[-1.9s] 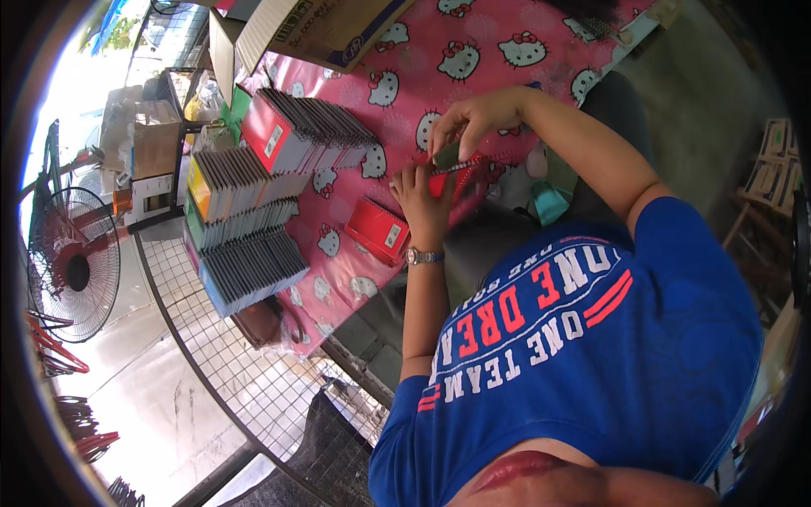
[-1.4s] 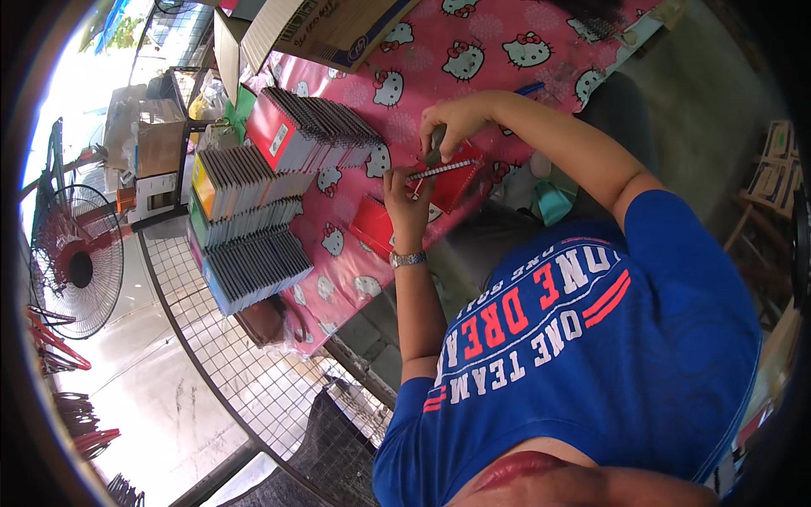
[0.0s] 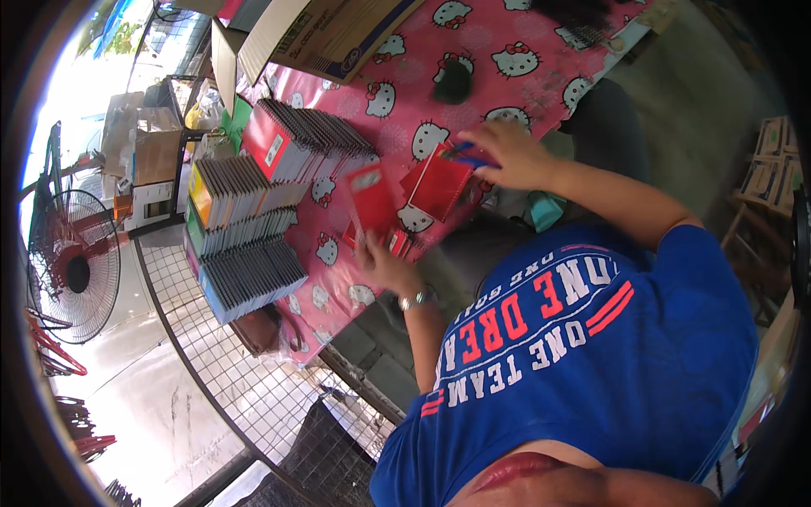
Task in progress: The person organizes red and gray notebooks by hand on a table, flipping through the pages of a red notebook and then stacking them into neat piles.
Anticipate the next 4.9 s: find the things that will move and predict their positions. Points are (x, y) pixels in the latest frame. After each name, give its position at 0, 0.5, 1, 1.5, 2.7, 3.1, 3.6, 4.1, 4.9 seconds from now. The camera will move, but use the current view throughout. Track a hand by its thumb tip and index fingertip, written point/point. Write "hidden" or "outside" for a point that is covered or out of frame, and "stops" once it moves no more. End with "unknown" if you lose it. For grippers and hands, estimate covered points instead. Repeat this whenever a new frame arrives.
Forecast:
dark green pad: (451, 82) (451, 82) (451, 82) (451, 82) (446, 89) (447, 157) (434, 151) (427, 134) (455, 88)
blue-handled pliers: (466, 155) (510, 127) (510, 127) (510, 127) (510, 127) (510, 127) (510, 127) (486, 155) (438, 211)
red spiral notebook: (370, 198) (370, 241) stops
red spiral notebook: (438, 185) (438, 185) (439, 174) (443, 173) (443, 169) (444, 185) (436, 187) (432, 186) (425, 164)
left hand: (371, 233)/(365, 227) (393, 233)/(374, 238) (428, 193)/(422, 178) (435, 181)/(426, 171) (446, 180)/(434, 171) (450, 188)/(431, 175) (427, 188)/(408, 180) (415, 191)/(402, 184) (412, 195)/(404, 182)
right hand: (477, 177)/(465, 142) (559, 20)/(556, 15) (477, 100)/(470, 85) (454, 166)/(440, 162) (447, 98)/(437, 77) (468, 156)/(433, 164) (448, 169)/(425, 167) (450, 142)/(425, 135) (452, 217)/(433, 190)

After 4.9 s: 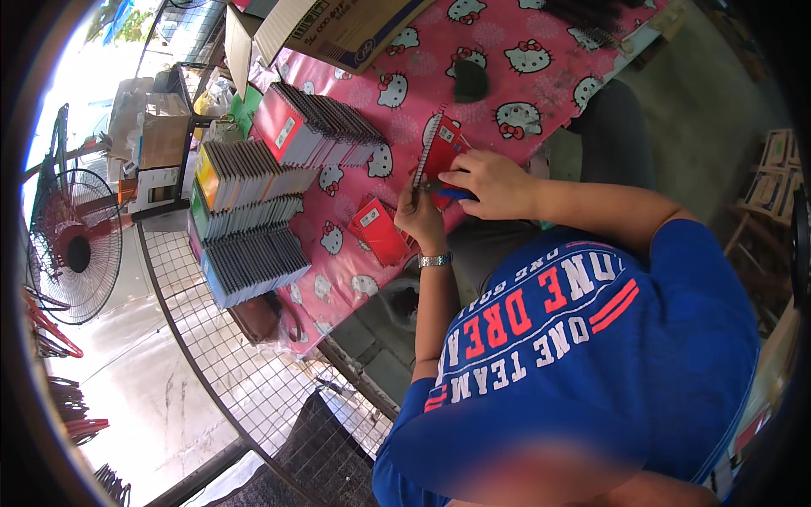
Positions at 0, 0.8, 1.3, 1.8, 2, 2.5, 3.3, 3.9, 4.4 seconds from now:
dark green pad: (470, 81) (470, 81) (470, 81) (470, 81) (470, 81) (465, 90) (466, 146) (444, 142) (481, 66)
blue-handled pliers: (452, 193) (538, 109) stops
red spiral notebook: (437, 155) (381, 230) stops
red spiral notebook: hidden (452, 167) (451, 165) (456, 164) (457, 164) (460, 159) (458, 175) (453, 170) (444, 151)
left hand: (422, 186)/(415, 173) (439, 184)/(428, 172) (436, 181)/(435, 165) (443, 161)/(434, 154) (446, 161)/(436, 149) (455, 160)/(445, 149) (466, 172)/(445, 157) (444, 169)/(430, 158) (423, 168)/(419, 164)
right hand: (461, 208)/(444, 181) (572, 29)/(572, 20) (498, 84)/(480, 74) (466, 144)/(454, 141) (464, 149)/(452, 141) (464, 100)/(452, 81) (482, 157)/(457, 151) (464, 157)/(439, 154) (499, 98)/(492, 73)

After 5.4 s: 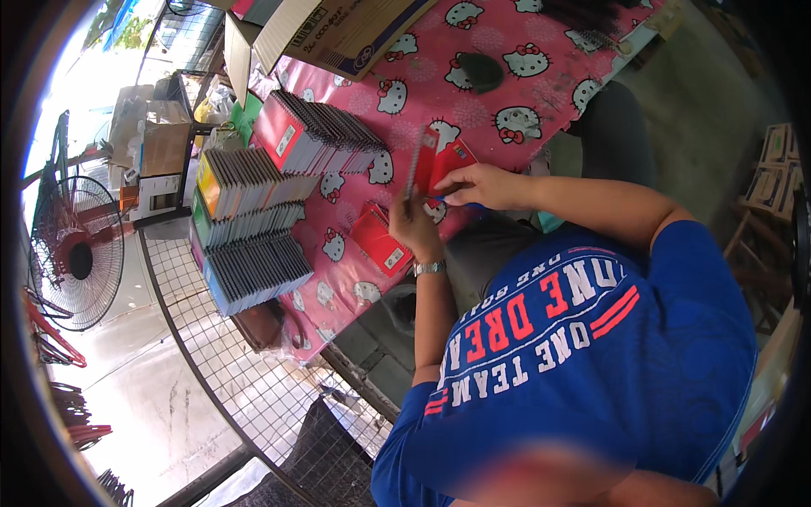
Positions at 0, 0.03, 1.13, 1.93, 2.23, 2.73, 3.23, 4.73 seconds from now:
dark green pad: (480, 71) (480, 71) (480, 71) (480, 71) (480, 71) (480, 71) (452, 134) (477, 86)
blue-handled pliers: (444, 193) (457, 187) (534, 117) stops
red spiral notebook: (422, 162) (417, 166) (373, 241) stops
red spiral notebook: (454, 165) (454, 165) (449, 155) (460, 179) (461, 180) (461, 178) (447, 184) (439, 168)
left hand: (415, 191)/(408, 186) (404, 200)/(398, 196) (451, 180)/(448, 168) (448, 174)/(442, 163) (447, 172)/(442, 163) (453, 172)/(443, 157) (448, 182)/(433, 168) (428, 178)/(419, 176)
right hand: (451, 201)/(439, 191) (460, 192)/(447, 180) (515, 40)/(515, 35) (465, 159)/(453, 158) (468, 158)/(458, 161) (468, 163)/(452, 152) (476, 138)/(453, 133) (488, 107)/(470, 77)

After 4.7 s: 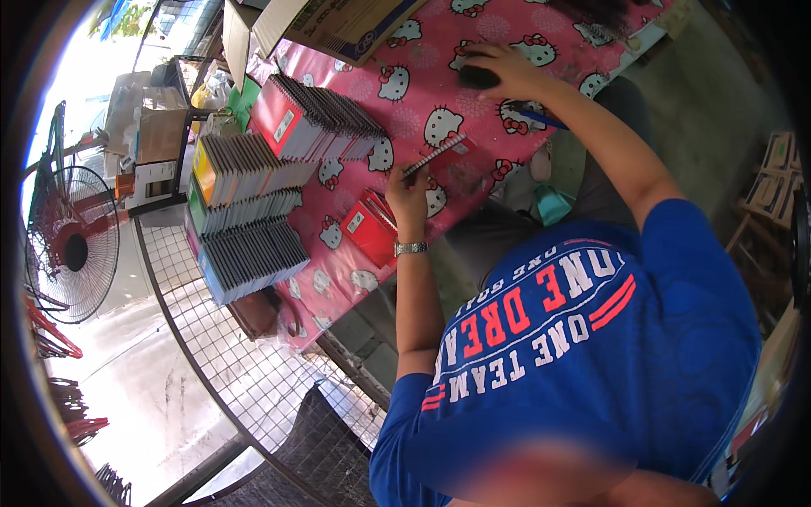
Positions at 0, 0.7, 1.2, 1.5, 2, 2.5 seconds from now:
blue-handled pliers: (537, 117) (437, 184) (466, 167) (508, 121) (508, 121) hidden
red spiral notebook: (438, 158) (434, 143) (407, 171) (384, 228) hidden hidden
stack of red notebooks: (374, 229) (374, 229) (374, 229) (374, 229) (395, 233) (177, 207)
left hand: (427, 168)/(418, 166) (418, 171)/(414, 167) (392, 193)/(383, 187) (367, 212)/(335, 195) (374, 240)/(372, 235) (191, 228)/(165, 206)
right hand: (489, 98)/(471, 67) (447, 194)/(430, 169) (470, 178)/(459, 164) (424, 184)/(416, 162) (400, 227)/(404, 208) (201, 214)/(179, 167)

